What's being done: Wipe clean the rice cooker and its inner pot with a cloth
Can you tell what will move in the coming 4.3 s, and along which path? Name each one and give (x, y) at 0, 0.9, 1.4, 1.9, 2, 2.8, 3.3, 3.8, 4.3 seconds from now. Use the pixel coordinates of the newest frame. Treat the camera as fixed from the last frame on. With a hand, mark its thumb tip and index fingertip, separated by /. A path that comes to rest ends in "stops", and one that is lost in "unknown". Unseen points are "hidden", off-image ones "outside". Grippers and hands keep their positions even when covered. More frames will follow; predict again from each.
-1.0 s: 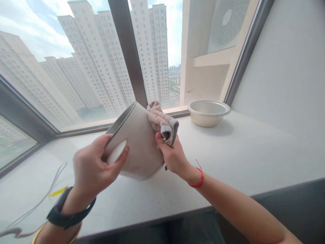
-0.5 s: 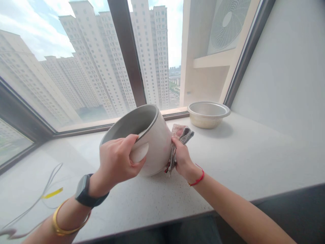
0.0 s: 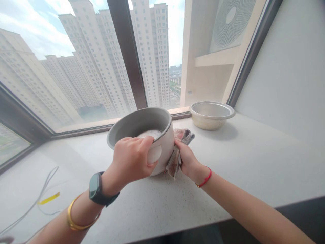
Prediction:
white rice cooker body: (143, 141) (149, 140) (148, 141) (150, 143) (149, 142) (151, 139) stops
metal inner pot: (212, 115) (212, 115) (212, 115) (212, 115) (212, 115) (212, 115) (212, 117) (196, 71) (147, 117)
pink patterned cloth: (179, 149) (204, 157) (229, 157) (254, 157) stops
left hand: (152, 154)/(150, 148) (140, 131)/(132, 113) (125, 126)/(125, 121) (124, 135)/(110, 121) (127, 137)/(113, 124) (134, 145)/(125, 133) (136, 145)/(127, 137) (135, 146)/(124, 134) (109, 112)/(111, 106)
right hand: (173, 139)/(168, 142) (206, 148)/(199, 144) unknown

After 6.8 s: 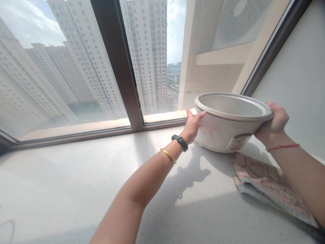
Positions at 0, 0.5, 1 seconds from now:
right hand: (269, 104)/(268, 112) (275, 102)/(262, 107) (229, 177)/(226, 166)

